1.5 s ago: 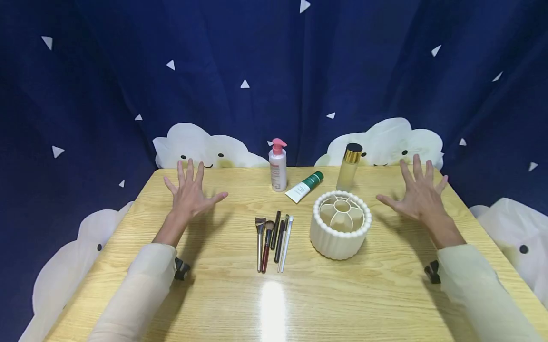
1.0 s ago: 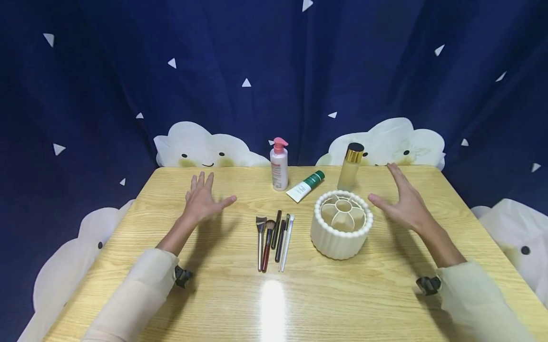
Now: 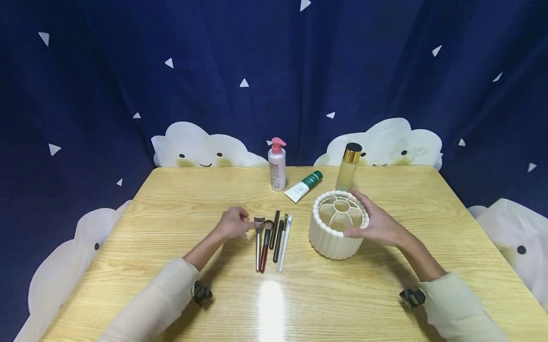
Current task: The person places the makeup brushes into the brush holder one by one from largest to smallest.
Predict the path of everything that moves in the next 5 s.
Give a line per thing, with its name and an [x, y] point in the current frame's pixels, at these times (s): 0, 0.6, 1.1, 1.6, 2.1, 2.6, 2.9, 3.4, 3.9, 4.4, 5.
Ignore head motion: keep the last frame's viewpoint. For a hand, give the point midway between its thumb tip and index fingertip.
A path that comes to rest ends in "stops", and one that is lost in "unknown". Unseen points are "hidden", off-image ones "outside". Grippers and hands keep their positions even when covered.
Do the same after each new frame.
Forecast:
wide flat brush with champagne handle: [259, 241] [257, 241] [255, 237] [262, 207] [288, 176] [311, 173] [319, 186] [324, 196] stops
left hand: [256, 221] [260, 231] [259, 223] [268, 194] [286, 164] [305, 160] [315, 172] [322, 186] [325, 195] [299, 189] [272, 219]

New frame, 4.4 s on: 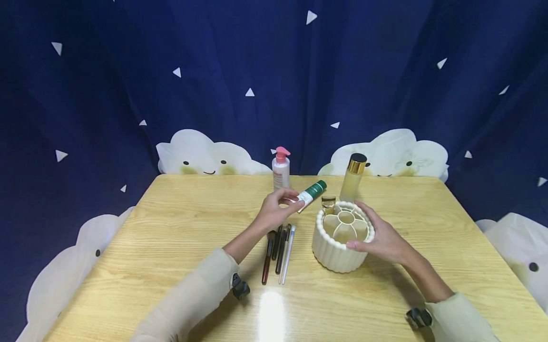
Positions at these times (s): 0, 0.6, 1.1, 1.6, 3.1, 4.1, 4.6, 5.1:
round brush with dark red handle: [268, 258] [268, 258] [268, 257] [263, 252] [314, 195] [325, 218] [326, 221] [328, 213]
left hand: [303, 198] [274, 228] [271, 247] [271, 242] [311, 183] [322, 209] [325, 218] [316, 215]

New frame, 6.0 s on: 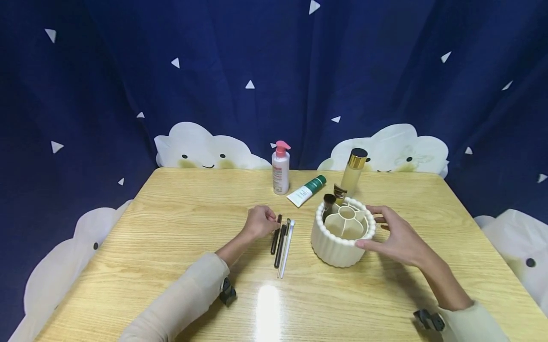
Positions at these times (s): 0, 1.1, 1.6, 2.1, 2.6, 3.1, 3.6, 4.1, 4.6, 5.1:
slim black brush with bronze tip: [277, 235] [271, 232] [273, 228] [285, 214] [298, 202] [316, 200] [323, 211] [326, 219] stops
left hand: [279, 223] [277, 230] [278, 222] [289, 209] [299, 195] [313, 192] [321, 202] [326, 208] [327, 215] [323, 217]

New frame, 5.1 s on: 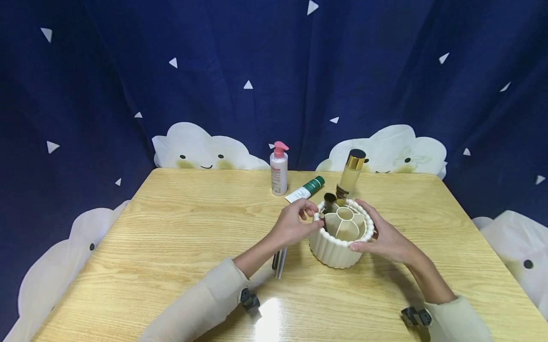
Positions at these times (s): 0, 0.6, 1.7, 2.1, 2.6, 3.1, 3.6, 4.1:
slim dark brown brush: [276, 260] [276, 260] [269, 245] [269, 241] [282, 226] [296, 213] [309, 197] [319, 206]
left hand: [321, 218] [289, 223] [280, 235] [278, 230] [289, 214] [300, 198] [307, 184] [316, 190]

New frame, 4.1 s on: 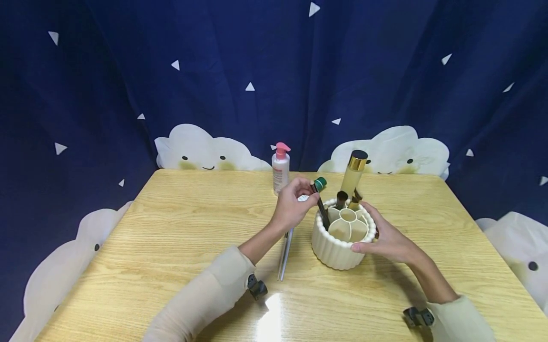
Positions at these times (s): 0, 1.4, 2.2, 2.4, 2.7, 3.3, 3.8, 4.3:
slim dark brown brush: [321, 208] [326, 220] stops
thin brush with beige handle: [284, 249] [284, 249] [284, 249] [284, 249] [284, 249] [281, 250] [278, 249] [286, 236]
left hand: [318, 192] [326, 215] [293, 220] [290, 226] [287, 233] [284, 236] [285, 235] [291, 217]

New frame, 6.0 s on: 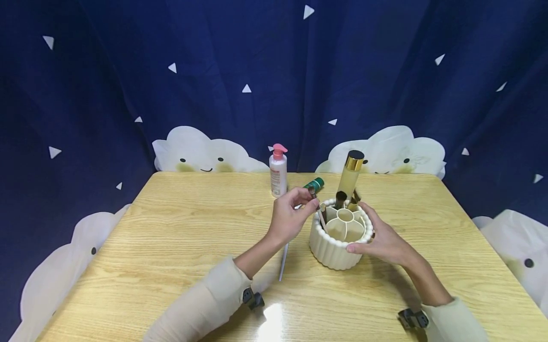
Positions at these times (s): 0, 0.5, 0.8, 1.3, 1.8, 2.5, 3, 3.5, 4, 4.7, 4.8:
thin white brush: [285, 256] [285, 256] [285, 256] [285, 256] [285, 256] [286, 253] [285, 249] [291, 238] [307, 220] [313, 203] [314, 205]
left hand: [318, 201] [326, 215] [325, 219] [319, 220] [290, 226] [289, 237] [289, 230] [295, 216] [305, 197] [306, 186] [308, 188]

